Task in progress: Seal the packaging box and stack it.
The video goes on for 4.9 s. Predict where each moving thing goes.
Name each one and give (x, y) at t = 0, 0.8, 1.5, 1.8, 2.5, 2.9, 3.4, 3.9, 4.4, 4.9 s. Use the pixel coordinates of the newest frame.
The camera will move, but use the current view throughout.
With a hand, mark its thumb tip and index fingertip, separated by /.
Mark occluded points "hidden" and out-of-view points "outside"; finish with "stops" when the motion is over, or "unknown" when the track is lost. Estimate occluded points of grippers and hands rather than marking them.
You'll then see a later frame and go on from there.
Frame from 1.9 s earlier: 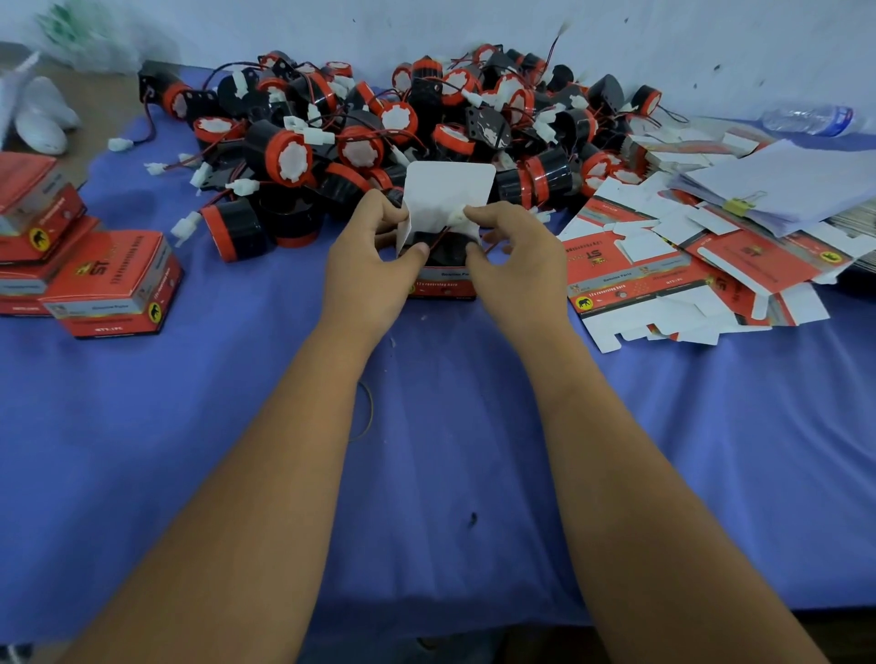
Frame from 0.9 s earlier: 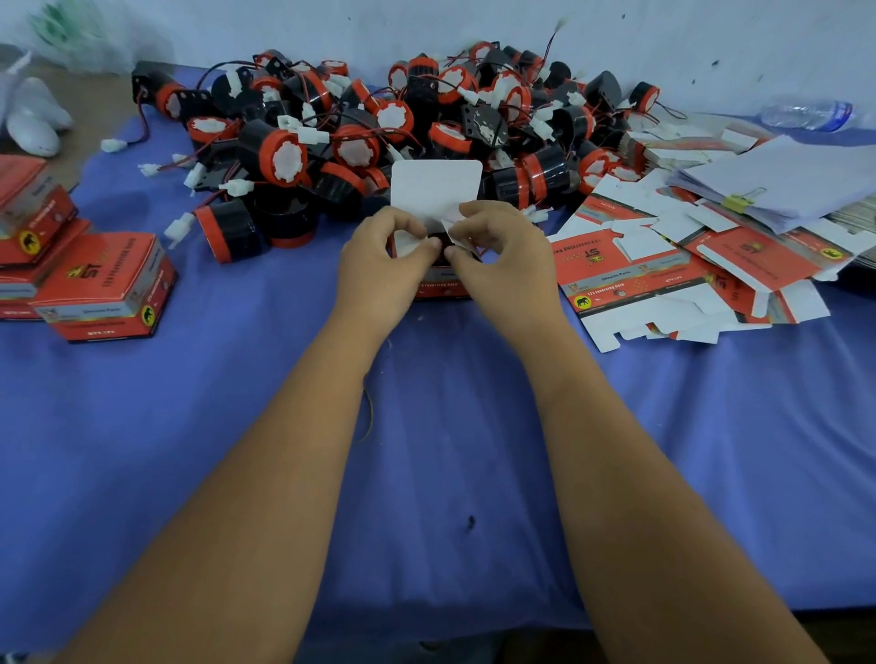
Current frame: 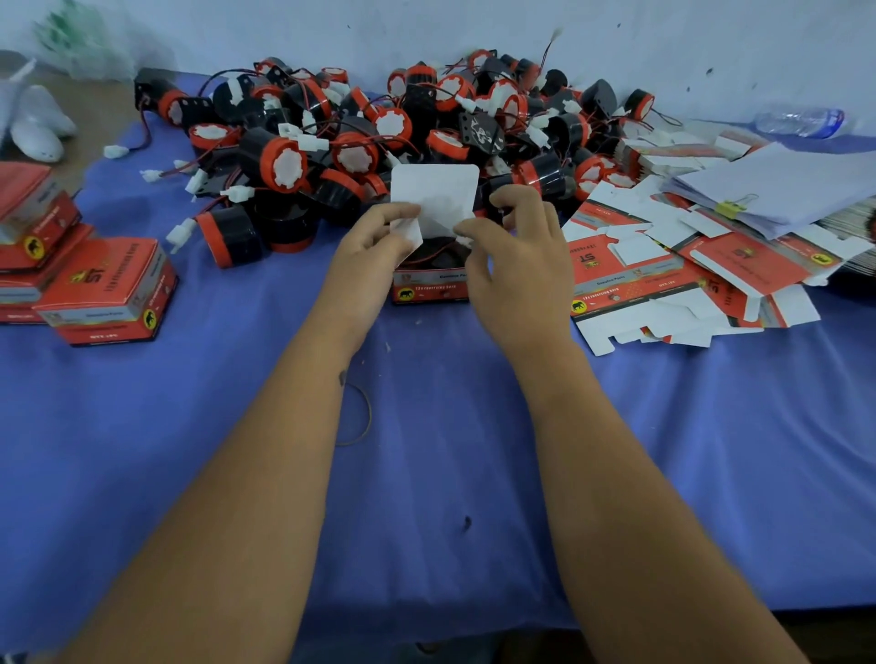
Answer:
red cardboard packaging box: (433, 268) (433, 269) (416, 256) (415, 254) (423, 258) (423, 263) (423, 265) (423, 258) stops
black and red headlamp with wire: (435, 255) (437, 254) (424, 240) (424, 243) (425, 246) (425, 247) (421, 249) (410, 243) (416, 246) (419, 240)
left hand: (406, 237)/(425, 208) (420, 270)/(418, 203) (402, 256)/(395, 198) (426, 263)/(408, 198) (441, 269)/(417, 206) (442, 269)/(410, 202) (439, 271)/(405, 205) (414, 254)/(387, 188) (397, 258)/(439, 227) (411, 256)/(424, 231)
right hand: (487, 246)/(468, 224) (482, 197)/(469, 190) (566, 232)/(558, 190) (453, 240)/(435, 217) (449, 223)/(446, 224) (452, 224)/(451, 226) (444, 253)/(425, 255) (485, 225)/(494, 236) (484, 245)/(469, 250) (458, 228)/(456, 237)

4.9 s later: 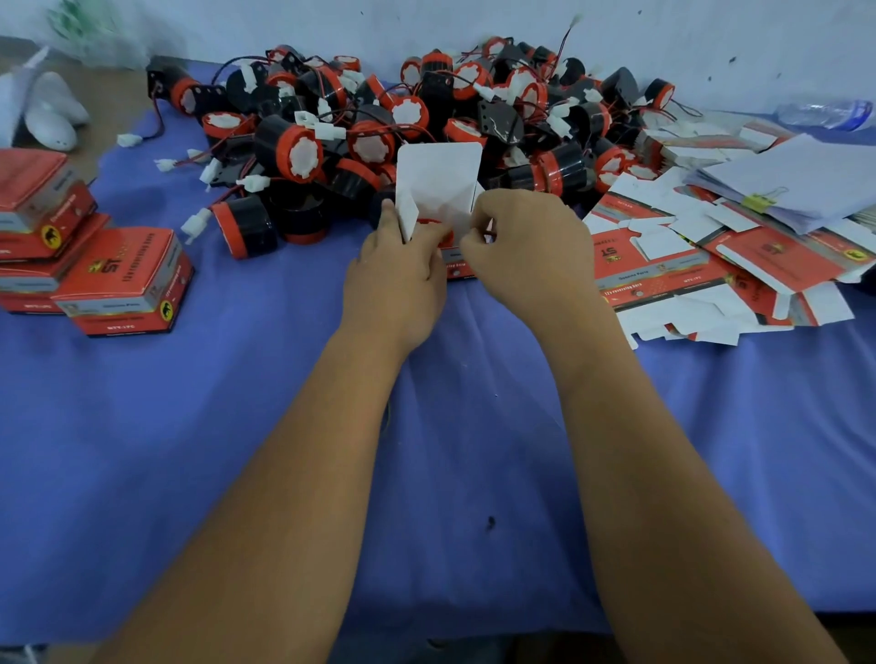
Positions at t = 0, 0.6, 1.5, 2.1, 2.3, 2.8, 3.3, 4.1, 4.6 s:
red cardboard packaging box: (446, 246) (443, 240) (455, 256) (454, 252) (455, 253) (458, 256) (459, 258) (448, 260) (455, 263)
black and red headlamp with wire: (438, 233) (434, 228) (450, 241) (457, 242) (459, 242) (464, 242) (440, 234) (435, 241) (451, 244)
left hand: (430, 249)/(442, 223) (439, 241)/(449, 237) (445, 242)/(451, 237) (447, 245)/(447, 237) (447, 245)/(445, 233) (446, 241)/(455, 217) (448, 245)/(460, 218) (403, 223)/(417, 193) (428, 233)/(431, 206)
right hand: (479, 221)/(477, 229) (464, 223)/(467, 233) (480, 198)/(486, 190) (471, 217)/(464, 214) (479, 217)/(472, 218) (501, 212)/(488, 200) (480, 232)/(476, 219) (475, 239)/(477, 196) (477, 245)/(481, 211)

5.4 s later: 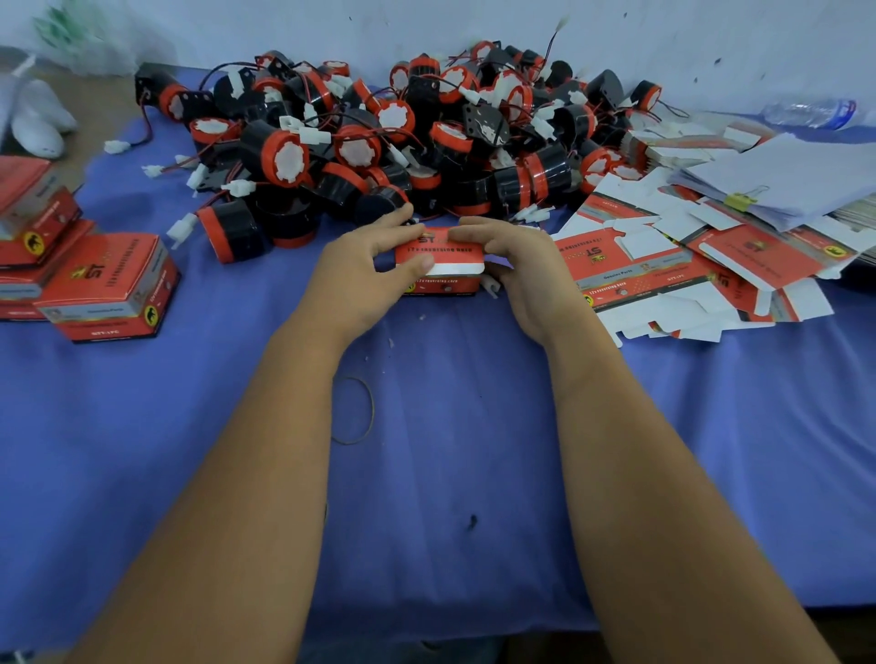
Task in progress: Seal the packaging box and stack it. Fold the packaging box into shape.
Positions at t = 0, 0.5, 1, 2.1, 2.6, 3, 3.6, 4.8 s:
red cardboard packaging box: (439, 263) (435, 266) (434, 266) (433, 268) (436, 268) (407, 245) (75, 207) (86, 221)
red cardboard packaging box: (630, 275) (630, 275) (630, 275) (630, 275) (630, 275) (630, 275) (630, 275) (453, 194)
left hand: (428, 259)/(425, 223) (426, 258)/(432, 224) (421, 241)/(429, 218) (408, 241)/(438, 223) (404, 249)/(443, 219) (418, 259)/(428, 218) (136, 233)/(120, 204) (428, 199)/(461, 204)
right hand: (475, 253)/(451, 235) (443, 265)/(443, 231) (451, 236)/(443, 221) (459, 258)/(439, 251) (456, 257)/(429, 248) (426, 249)/(434, 206) (371, 283)/(356, 246) (505, 201)/(482, 186)

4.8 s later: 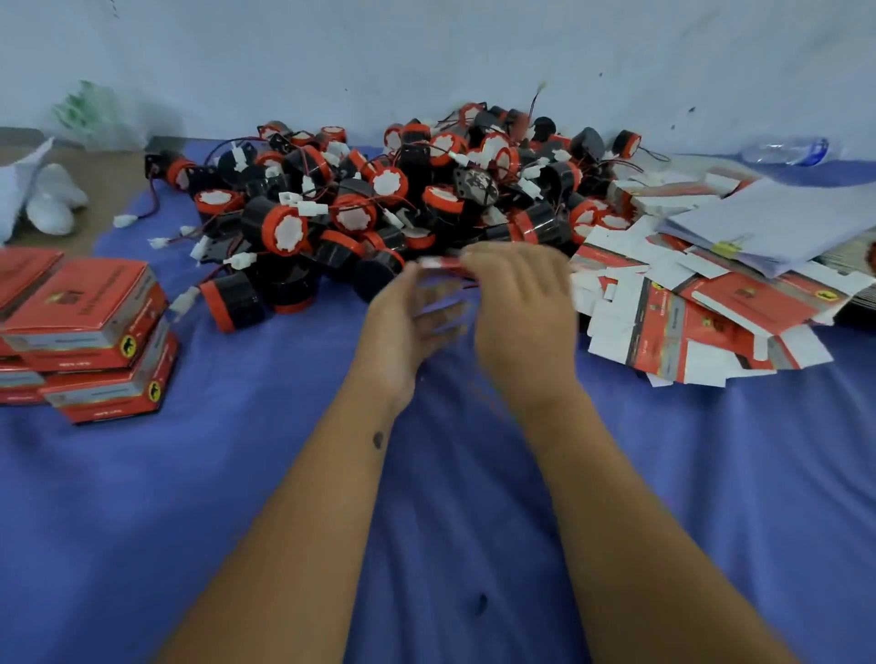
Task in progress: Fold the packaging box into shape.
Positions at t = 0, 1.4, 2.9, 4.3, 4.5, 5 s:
red cardboard packaging box: (445, 267) (349, 277) (412, 304) (436, 312) (435, 311) (430, 314)
left hand: (422, 265)/(454, 269) (351, 232)/(324, 234) (330, 231)/(385, 238) (404, 287)/(412, 238) (398, 289)/(392, 236) (402, 285)/(398, 267)
right hand: (496, 271)/(473, 257) (400, 321)/(401, 329) (471, 261)/(440, 248) (457, 283)/(463, 253) (467, 283)/(469, 243) (458, 282)/(447, 276)

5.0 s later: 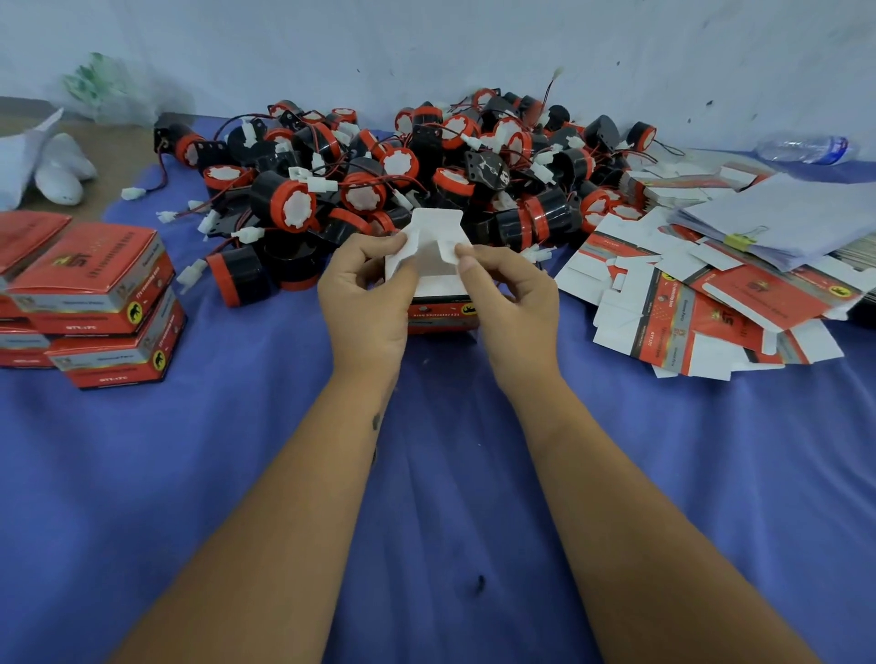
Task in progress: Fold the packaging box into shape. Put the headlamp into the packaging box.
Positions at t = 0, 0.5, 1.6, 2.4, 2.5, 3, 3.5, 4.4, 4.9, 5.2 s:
red cardboard packaging box: (438, 290) (444, 293) (445, 294) (433, 267) (414, 263) (364, 266) (416, 287) (423, 290) (430, 294) (432, 301)
black and red headlamp with wire: (512, 227) (512, 227) (512, 227) (512, 227) (512, 227) (512, 227) (489, 283) (488, 285) (500, 203) (423, 257)
left hand: (410, 263)/(407, 243) (411, 260)/(401, 210) (423, 276)/(432, 245) (410, 243)/(422, 243) (395, 242)/(397, 236) (331, 259)/(314, 242) (388, 271)/(375, 250) (395, 283)/(383, 257) (393, 254)/(400, 237) (407, 265)/(413, 237)
right hand: (467, 262)/(456, 255) (478, 265)/(467, 223) (455, 285)/(457, 244) (454, 279)/(478, 207) (452, 274)/(472, 206) (510, 314)/(503, 317) (602, 251)/(595, 235) (517, 307)/(520, 263) (483, 224)/(533, 204) (430, 259)/(463, 247)

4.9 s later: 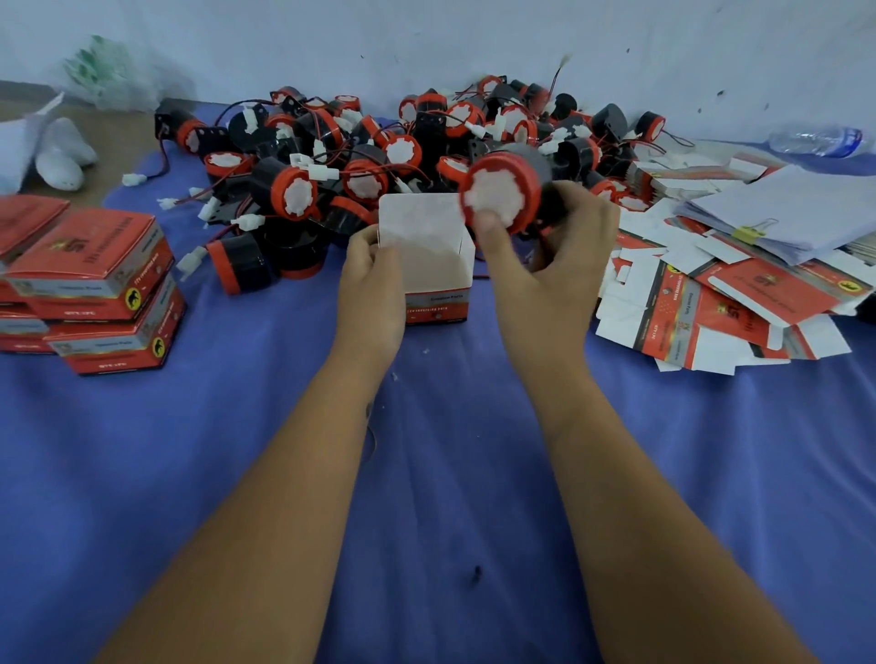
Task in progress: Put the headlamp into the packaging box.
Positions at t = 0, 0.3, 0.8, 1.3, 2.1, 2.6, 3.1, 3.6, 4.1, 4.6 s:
red cardboard packaging box: (431, 283) (433, 291) (436, 294) (432, 293) (441, 287) (448, 291) (447, 290) (446, 289) (446, 291) (453, 281)
black and red headlamp with wire: (504, 190) (425, 246) (429, 261) (430, 272) (423, 270) (432, 276) (428, 276) (433, 272) (438, 273) (452, 267)
left hand: (394, 243)/(401, 225) (408, 254)/(415, 226) (424, 281)/(428, 220) (427, 266)/(420, 234) (431, 255)/(416, 235) (450, 269)/(433, 234) (440, 268)/(422, 235) (438, 276)/(432, 237) (427, 277)/(450, 242) (441, 275)/(408, 214)
right hand: (486, 212)/(537, 193) (431, 248)/(465, 236) (438, 256)/(457, 257) (439, 267)/(467, 233) (522, 273)/(497, 274) (495, 276)/(477, 274) (505, 253)/(493, 226) (474, 258)/(454, 259) (449, 274)/(439, 266) (482, 273)/(468, 257)

